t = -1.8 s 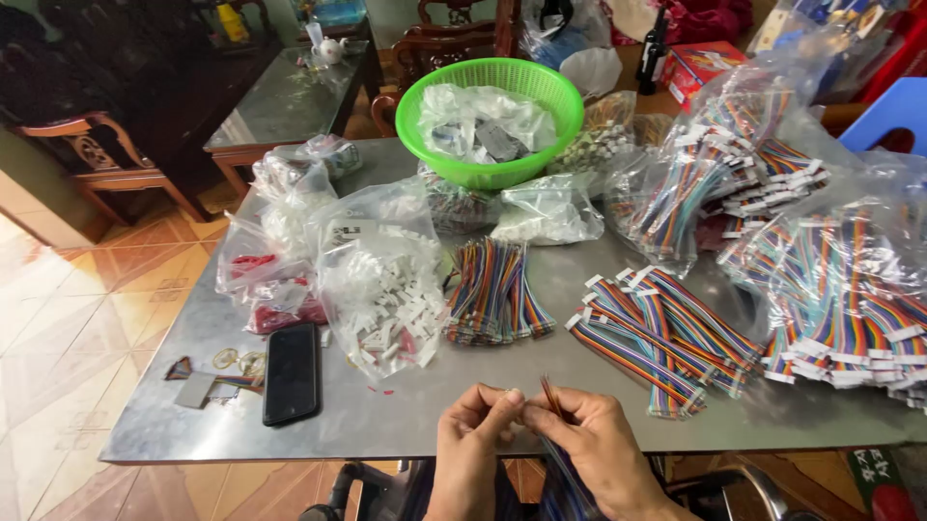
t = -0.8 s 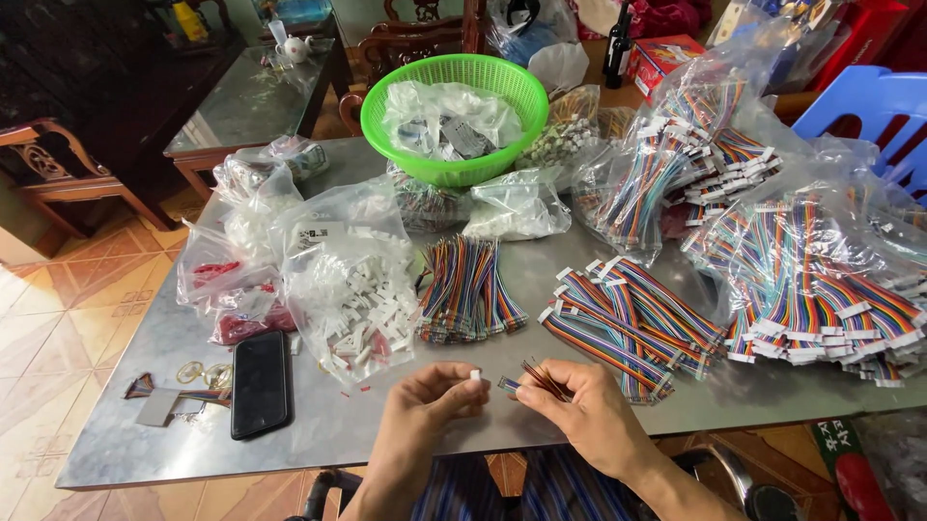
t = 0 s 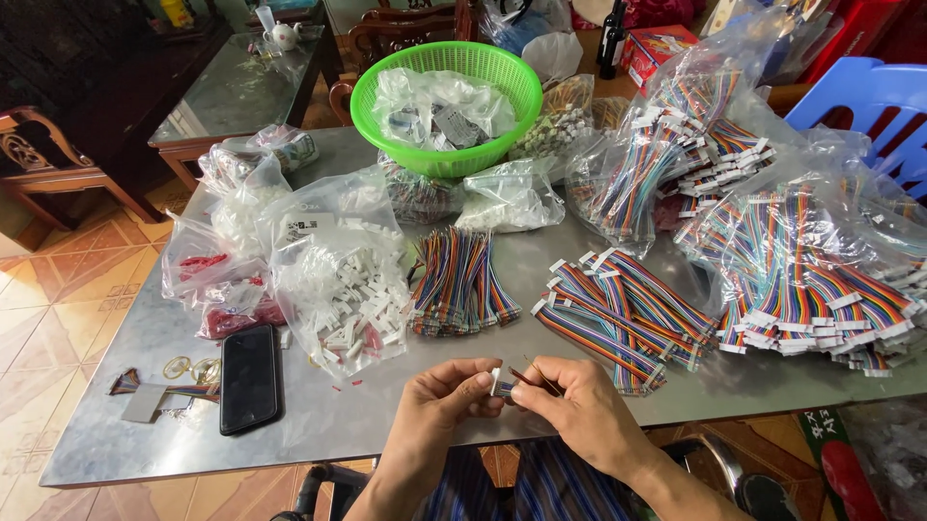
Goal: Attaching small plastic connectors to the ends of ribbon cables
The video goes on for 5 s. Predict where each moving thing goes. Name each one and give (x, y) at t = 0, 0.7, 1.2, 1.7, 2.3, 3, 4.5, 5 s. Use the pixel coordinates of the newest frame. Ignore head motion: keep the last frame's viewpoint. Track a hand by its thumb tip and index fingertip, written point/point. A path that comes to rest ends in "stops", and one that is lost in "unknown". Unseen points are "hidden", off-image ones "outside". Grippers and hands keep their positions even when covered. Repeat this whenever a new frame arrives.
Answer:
rainbow ribbon cable: (547, 397) (547, 400) (544, 397) (524, 397) stops
left hand: (490, 379)/(499, 366) (493, 394)/(500, 374) (492, 392)/(499, 373) (497, 380)/(501, 402) (491, 375)/(488, 404) (490, 374)/(486, 403) stops
right hand: (514, 389)/(532, 414) (513, 391)/(518, 414) (509, 392)/(509, 410) (506, 393)/(511, 410) (502, 399)/(506, 408) (501, 398)/(501, 408) (497, 392)/(500, 401) (498, 395)/(510, 411)

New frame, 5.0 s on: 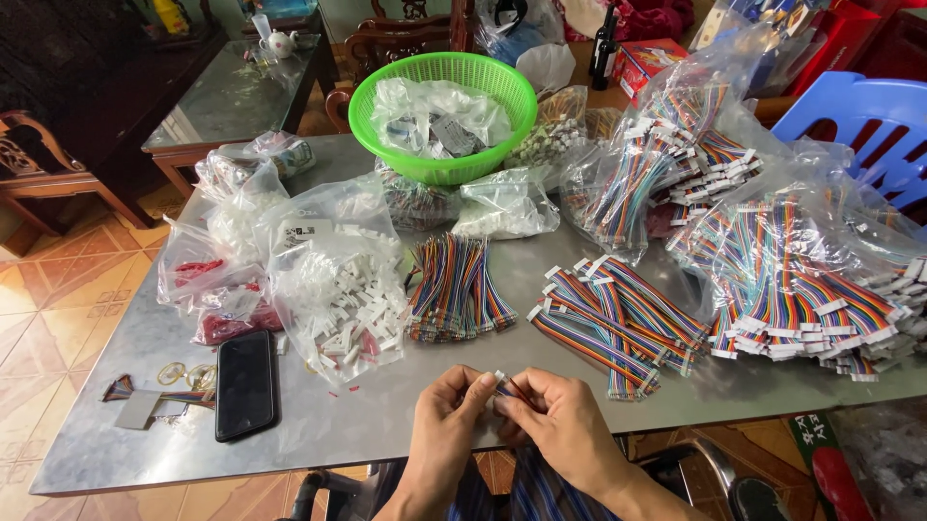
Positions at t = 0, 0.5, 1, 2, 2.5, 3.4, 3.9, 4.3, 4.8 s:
rainbow ribbon cable: (519, 397) (544, 424) (504, 399) (543, 463) (565, 454) (555, 464) (556, 461) (556, 458) (527, 418)
small white plastic connector: (500, 376) (530, 351) (477, 297) (492, 349) (503, 384) stops
left hand: (492, 375)/(487, 402) (568, 477)/(558, 462) (526, 431)/(520, 441) (494, 387)/(497, 400) (492, 404)/(491, 396) (492, 392)/(496, 387) (493, 392)/(498, 386) (505, 402)/(502, 389) (501, 396)/(500, 386)
right hand: (496, 400)/(508, 416) (525, 371)/(518, 381) (510, 412)/(515, 423) (506, 407)/(518, 422) (526, 382)/(523, 398) (517, 400)/(521, 415) (523, 398)/(525, 415) (526, 400)/(532, 418) (514, 396)/(519, 410)

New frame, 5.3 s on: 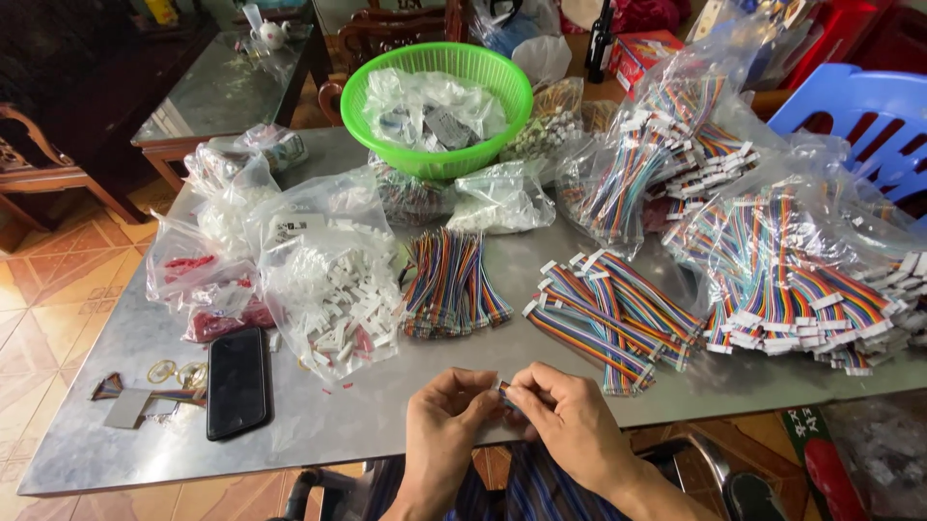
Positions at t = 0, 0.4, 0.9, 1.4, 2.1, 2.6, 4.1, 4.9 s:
rainbow ribbon cable: (521, 408) (572, 302) (593, 291) (615, 281) stops
small white plastic connector: (501, 384) (524, 288) (539, 287) (554, 285) stops
rainbow ribbon cable: hidden hidden (488, 275) (518, 225) (499, 313) (496, 335) (497, 357) (524, 375)
left hand: (497, 393)/(494, 383) (466, 371)/(470, 363) (467, 376)/(473, 371) (471, 375)/(472, 365) (487, 354)/(488, 334) (486, 399)/(488, 374) (493, 415)/(468, 361) (507, 435)/(484, 361)
right hand: (506, 391)/(513, 408) (561, 307)/(560, 314) (501, 287)/(505, 274) (543, 219)/(546, 208) (526, 359)/(536, 368) (516, 345)/(505, 317) (498, 407)/(490, 401) (499, 403)/(496, 414)

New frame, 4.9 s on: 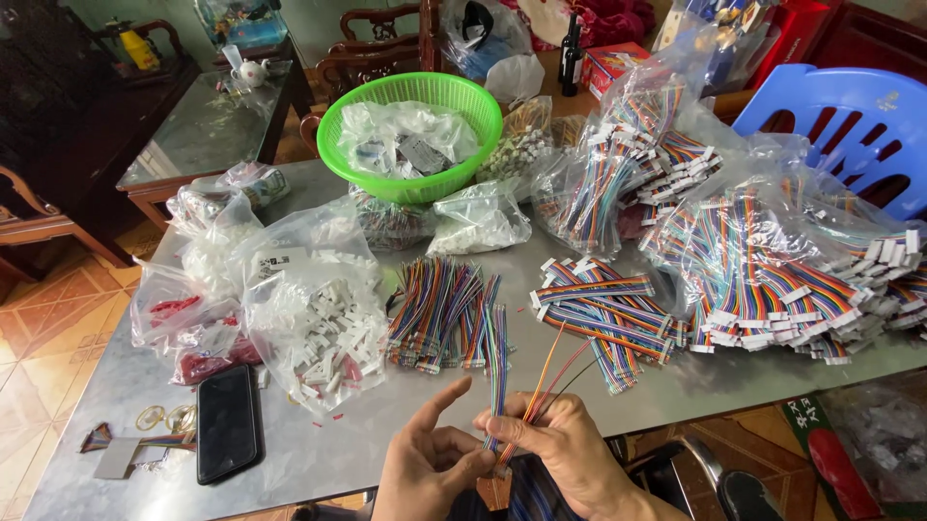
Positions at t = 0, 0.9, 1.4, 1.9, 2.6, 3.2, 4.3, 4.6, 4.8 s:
rainbow ribbon cable: (507, 391) (522, 456) (513, 476) (541, 460) (542, 443) (544, 445) (532, 425) (540, 431) (545, 436)
left hand: (494, 453)/(468, 380) (492, 447)/(484, 414) (473, 412)/(467, 429) (367, 365)/(372, 367) (385, 395)/(394, 389) (469, 415)/(474, 404) (471, 408)/(479, 398) (478, 422)/(484, 399) (480, 421)/(488, 403)
right hand: (483, 422)/(482, 433) (491, 417)/(500, 426) (479, 429)/(480, 444) (491, 415)/(493, 431) (494, 404)/(514, 424) (494, 404)/(498, 421) (494, 415)/(515, 437) (500, 414)/(515, 434) (505, 415)/(511, 431)

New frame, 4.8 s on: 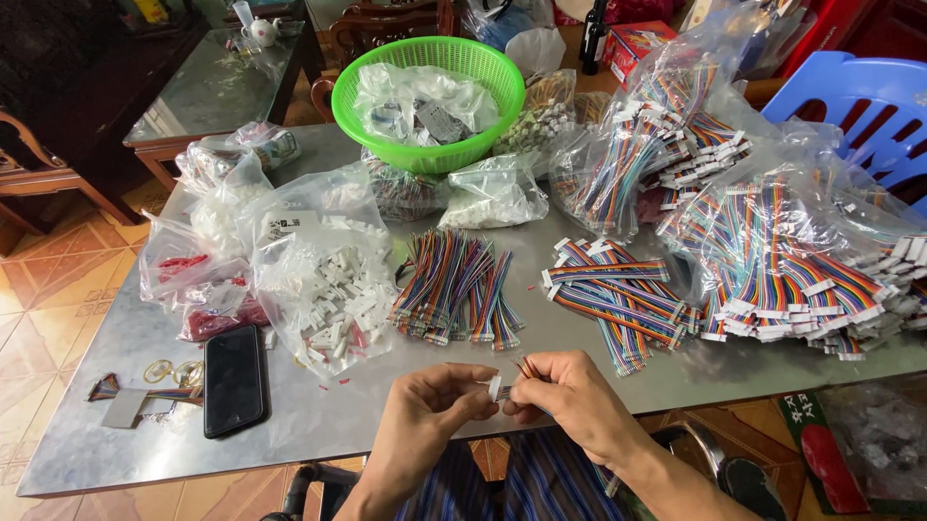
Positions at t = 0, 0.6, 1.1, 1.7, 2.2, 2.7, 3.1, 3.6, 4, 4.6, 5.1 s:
rainbow ribbon cable: (553, 412) (534, 393) (529, 393) (523, 392) (510, 389) (512, 391) (512, 392) (515, 394) (507, 391) (518, 445) (529, 451)
small white plastic connector: (494, 386) (487, 381) (485, 380) (487, 377) (485, 372) (485, 375) (490, 375) (503, 306) (489, 302) (464, 381) (470, 386)
left hand: (488, 394)/(497, 376) (484, 389)/(489, 373) (481, 388)/(487, 374) (483, 387)/(487, 374) (481, 378)/(484, 398) (479, 376)/(474, 402) (485, 375)/(476, 404) (533, 440)/(527, 447) (528, 436)/(518, 448) (512, 399)/(486, 362) (493, 386)/(482, 399)
right hand: (514, 390)/(520, 405) (500, 391)/(506, 411) (496, 392)/(509, 410) (496, 395)/(505, 411) (494, 388)/(511, 411) (492, 393)/(493, 407) (492, 399)/(511, 420) (518, 353)/(496, 358) (506, 393)/(512, 406) (499, 396)/(513, 411) (498, 396)/(501, 410)

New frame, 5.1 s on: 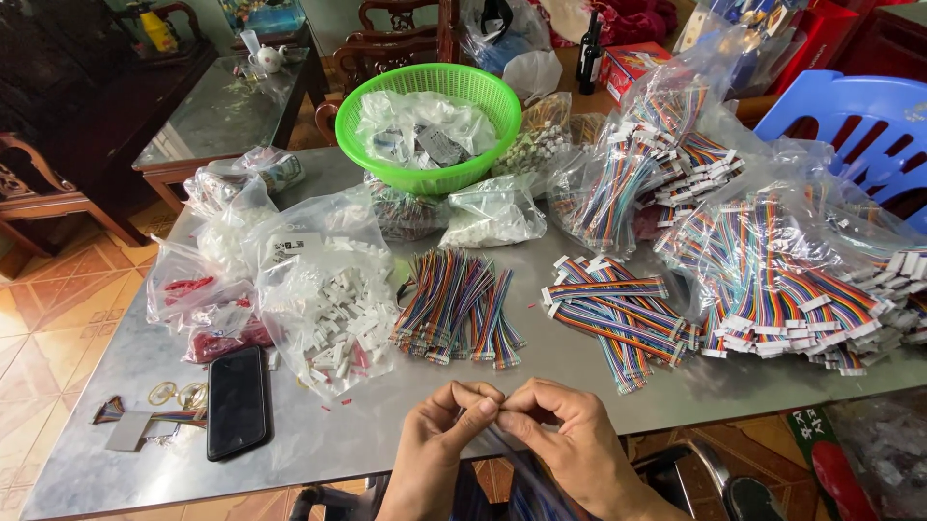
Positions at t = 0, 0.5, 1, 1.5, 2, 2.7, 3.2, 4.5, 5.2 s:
rainbow ribbon cable: (530, 470) (559, 464) (547, 467) (547, 467) (546, 465) (544, 468) (543, 467) (519, 424) (519, 427)
small white plastic connector: (472, 405) (478, 410) (489, 400) (492, 400) (495, 401) (495, 402) (496, 404) (492, 400) (489, 402)
left hand: (494, 405)/(483, 418) (484, 414)/(487, 401) (482, 404)/(492, 390) (487, 405)/(495, 393) (491, 407)/(499, 397) (489, 408)/(497, 397) (498, 415)/(498, 396) (492, 408)/(495, 395) (490, 411)/(491, 394)
right hand: (499, 416)/(503, 429) (520, 390)/(519, 407) (510, 406)/(508, 416) (513, 405)/(510, 417) (515, 404)/(514, 420) (515, 408)/(515, 422) (516, 408)/(520, 425) (506, 409)/(513, 428) (503, 405)/(508, 420)

